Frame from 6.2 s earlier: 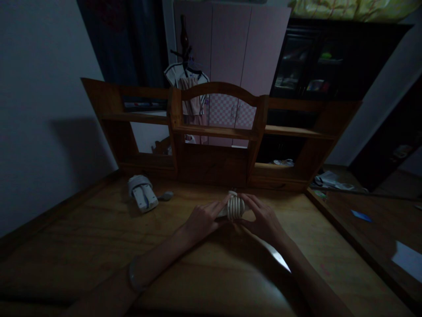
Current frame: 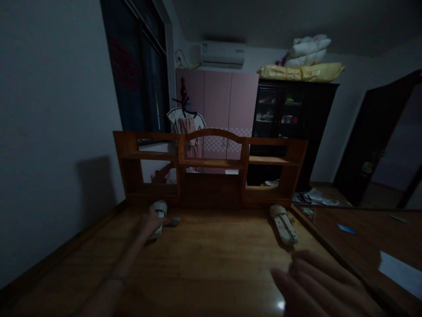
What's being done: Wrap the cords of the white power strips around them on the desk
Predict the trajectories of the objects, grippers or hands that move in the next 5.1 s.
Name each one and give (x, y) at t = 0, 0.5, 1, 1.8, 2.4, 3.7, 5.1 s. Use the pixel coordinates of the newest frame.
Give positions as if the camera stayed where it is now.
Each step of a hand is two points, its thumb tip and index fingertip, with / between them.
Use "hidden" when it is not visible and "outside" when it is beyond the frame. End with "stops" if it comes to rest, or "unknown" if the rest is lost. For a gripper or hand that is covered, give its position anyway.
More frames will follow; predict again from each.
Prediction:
white power strip with blue sockets: hidden (228, 213) (230, 240) (214, 210) (208, 207) (209, 206) (231, 223)

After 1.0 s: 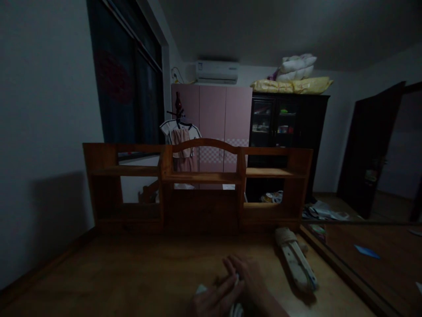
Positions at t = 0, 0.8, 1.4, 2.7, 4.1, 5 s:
white power strip with blue sockets: (223, 299) (201, 246) (193, 243) (194, 242) (224, 269) (187, 247)
left hand: outside/(242, 292) (205, 261)/(195, 242) (200, 253)/(191, 244) (199, 254)/(185, 231) (213, 286)/(210, 257) (194, 249)/(180, 230)
right hand: (228, 265)/(224, 267) (250, 249)/(250, 251) (231, 273)/(230, 284) (233, 268)/(228, 258) (243, 256)/(240, 247) (241, 255)/(240, 237)

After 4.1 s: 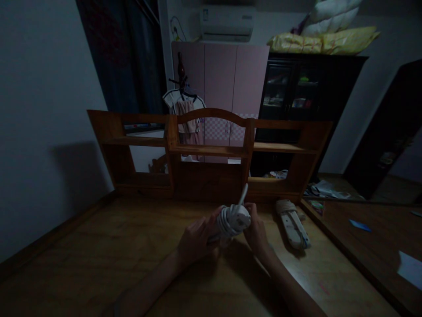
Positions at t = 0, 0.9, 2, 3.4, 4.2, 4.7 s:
white power strip with blue sockets: (228, 225) (194, 208) (213, 210) (218, 216) (213, 210) (206, 205)
left hand: (217, 237)/(215, 216) (200, 210)/(187, 195) (212, 225)/(203, 198) (216, 233)/(207, 203) (213, 227)/(211, 206) (209, 219)/(195, 195)
right hand: (245, 218)/(242, 211) (243, 218)/(242, 203) (252, 206)/(247, 200) (235, 215)/(233, 215) (244, 209)/(238, 208) (250, 204)/(243, 201)

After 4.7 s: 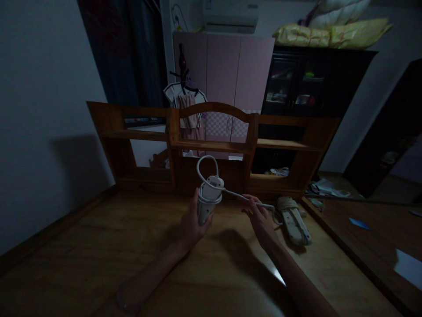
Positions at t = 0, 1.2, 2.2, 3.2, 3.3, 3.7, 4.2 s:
white power strip with blue sockets: (208, 201) (198, 200) (242, 244) (209, 201) (216, 204) (198, 200) (203, 200)
left hand: (211, 214)/(198, 190) (204, 205)/(188, 189) (221, 260)/(234, 245) (211, 217)/(202, 193) (214, 223)/(211, 199) (203, 207)/(193, 190) (208, 209)/(195, 189)
right hand: (253, 200)/(246, 197) (241, 211)/(234, 204) (244, 211)/(239, 197) (238, 210)/(235, 202) (242, 208)/(237, 200) (250, 203)/(245, 196) (229, 218)/(226, 217)

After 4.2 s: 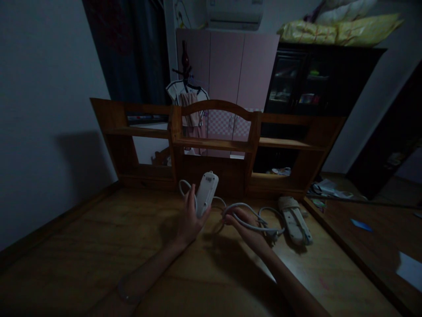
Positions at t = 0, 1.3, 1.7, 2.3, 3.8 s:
white power strip with blue sockets: (204, 197) (209, 200) (209, 201) (208, 201) (132, 228)
left hand: (209, 206)/(196, 186) (212, 210)/(199, 188) (212, 210)/(205, 190) (212, 210)/(205, 191) (135, 218)/(154, 213)
right hand: (230, 216)/(226, 214) (225, 229)/(224, 215) (220, 230)/(218, 225) (222, 233)/(221, 236) (205, 181)/(215, 196)

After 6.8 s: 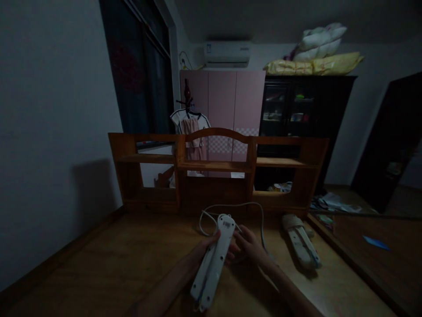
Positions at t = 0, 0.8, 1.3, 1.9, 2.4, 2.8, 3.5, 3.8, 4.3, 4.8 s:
white power strip with blue sockets: (213, 262) (192, 231) (188, 238) (194, 234) (199, 234) (212, 243) (229, 274) (227, 272) (220, 243) (221, 241)
left hand: (220, 231)/(233, 239) (190, 209)/(200, 206) (201, 222)/(202, 222) (206, 221)/(198, 208) (205, 236)/(214, 222) (220, 251)/(229, 240) (229, 275)/(239, 273) (228, 288)/(235, 267) (224, 253)/(221, 229) (226, 252)/(224, 228)
right hand: (235, 231)/(232, 231) (230, 237)/(227, 238) (230, 248)/(230, 249) (229, 248)/(225, 240) (226, 252)/(230, 253) (230, 250)/(239, 247) (230, 242)/(245, 256) (234, 238)/(238, 255) (228, 251)/(228, 230) (225, 250)/(227, 235)

